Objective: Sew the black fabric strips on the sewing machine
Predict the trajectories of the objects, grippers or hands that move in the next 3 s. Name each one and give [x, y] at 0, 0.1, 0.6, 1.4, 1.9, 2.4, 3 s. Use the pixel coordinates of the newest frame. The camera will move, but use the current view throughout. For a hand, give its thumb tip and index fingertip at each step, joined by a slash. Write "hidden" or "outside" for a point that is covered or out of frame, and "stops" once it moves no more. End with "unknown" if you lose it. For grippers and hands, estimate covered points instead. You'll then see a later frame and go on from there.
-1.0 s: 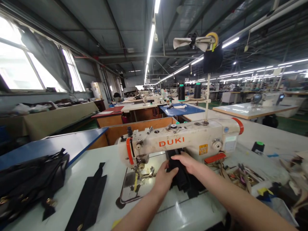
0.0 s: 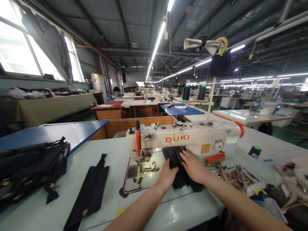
left hand: [177, 162]/[174, 158] [176, 164]/[173, 160] [166, 186]/[165, 170] [166, 183]/[170, 172] [163, 177]/[167, 171] [161, 175]/[165, 170] [155, 175]/[161, 170]
right hand: [183, 161]/[179, 153] [182, 162]/[178, 154] [172, 171]/[169, 161] [174, 175]/[168, 166] [169, 182]/[162, 177] [169, 178]/[162, 177] [159, 178]/[155, 167]

